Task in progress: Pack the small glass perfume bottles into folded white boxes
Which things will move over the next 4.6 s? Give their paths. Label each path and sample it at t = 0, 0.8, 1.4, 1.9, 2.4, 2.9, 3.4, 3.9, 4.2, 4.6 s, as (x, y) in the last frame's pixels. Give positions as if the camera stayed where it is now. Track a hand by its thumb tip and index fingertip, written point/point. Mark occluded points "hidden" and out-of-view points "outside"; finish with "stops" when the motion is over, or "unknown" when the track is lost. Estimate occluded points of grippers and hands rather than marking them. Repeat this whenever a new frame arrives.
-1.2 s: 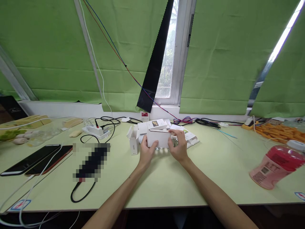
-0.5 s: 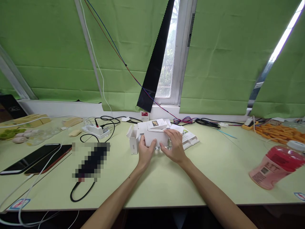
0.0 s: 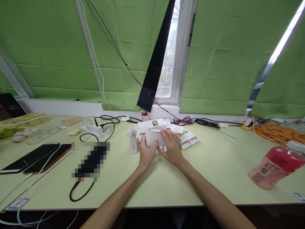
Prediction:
plain white inner box insert: (155, 138) (157, 139) (161, 135) (175, 126) (178, 128) (178, 128) (177, 129) (175, 129) (172, 127) (171, 127)
left hand: (157, 140)/(152, 139) (159, 141)/(154, 141) (155, 139)/(150, 135) (157, 139)/(157, 142) (168, 150)/(164, 158) (169, 152)/(164, 160) (169, 152)/(164, 159) (169, 152)/(165, 160) (169, 152)/(169, 155) (158, 141)/(158, 142)
right hand: (159, 145)/(160, 130) (161, 145)/(160, 130) (165, 142)/(167, 127) (170, 133)/(180, 122) (176, 128)/(179, 124) (177, 128)/(179, 124) (175, 129)/(178, 124) (173, 130)/(177, 124) (167, 135)/(176, 124) (166, 136)/(176, 124)

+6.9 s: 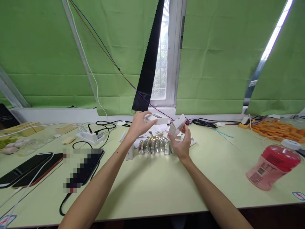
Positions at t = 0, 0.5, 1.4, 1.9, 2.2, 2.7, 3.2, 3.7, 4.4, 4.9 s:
plain white inner box insert: (177, 125) (188, 123) (189, 123) (189, 122) (192, 123) (189, 123) (179, 127) (173, 128) (174, 128) (174, 131)
white perfume carton with picture label: (151, 118) (151, 130) (162, 133) (163, 134) (161, 134) (154, 140) (158, 158) (159, 161) stops
left hand: (156, 121)/(152, 115) (152, 137)/(148, 130) (172, 140)/(172, 141) (173, 137)/(171, 143) (168, 131)/(169, 129) (149, 129)/(152, 127) (160, 139)/(163, 142) (163, 146)/(164, 142) (166, 156)/(162, 144) (165, 153)/(162, 144)
right hand: (170, 133)/(183, 123) (179, 128)/(194, 122) (180, 128)/(194, 122) (179, 128)/(194, 122) (181, 128)/(198, 123) (179, 129)/(194, 123) (170, 133)/(184, 124) (166, 136)/(178, 125) (167, 137)/(179, 125) (176, 131)/(174, 129)

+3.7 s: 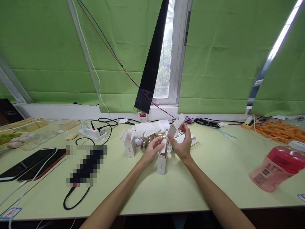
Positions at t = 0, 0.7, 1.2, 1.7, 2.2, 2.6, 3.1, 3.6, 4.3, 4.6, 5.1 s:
plain white inner box insert: (176, 126) (177, 126) (178, 129) (173, 131) (172, 132) (171, 132) (169, 135) (168, 137) stops
left hand: (165, 144)/(166, 140) (169, 154)/(165, 142) (168, 151)/(164, 142) (167, 148)/(162, 142) (165, 146)/(164, 141) (164, 145)/(164, 140) (164, 146)/(164, 138) (164, 145)/(163, 138) (164, 144)/(161, 136) (164, 145)/(160, 135) (166, 146)/(162, 135)
right hand: (169, 134)/(181, 123) (170, 135)/(182, 123) (179, 129)/(177, 127) (175, 131)/(172, 129) (172, 132)/(170, 130) (171, 133)/(169, 131) (168, 136)/(168, 130) (166, 138)/(167, 131) (165, 139)/(166, 131) stops

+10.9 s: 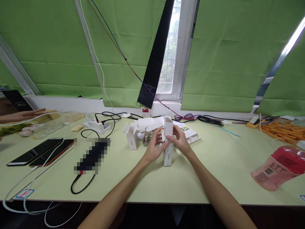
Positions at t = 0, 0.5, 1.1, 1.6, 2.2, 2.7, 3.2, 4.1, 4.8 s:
left hand: (168, 141)/(164, 129) (168, 142)/(164, 129) (168, 142)/(164, 129) (169, 142)/(164, 129) (169, 142)/(164, 129) (169, 141)/(164, 129) (169, 141)/(164, 131) (167, 141)/(164, 135) (162, 139)/(164, 135)

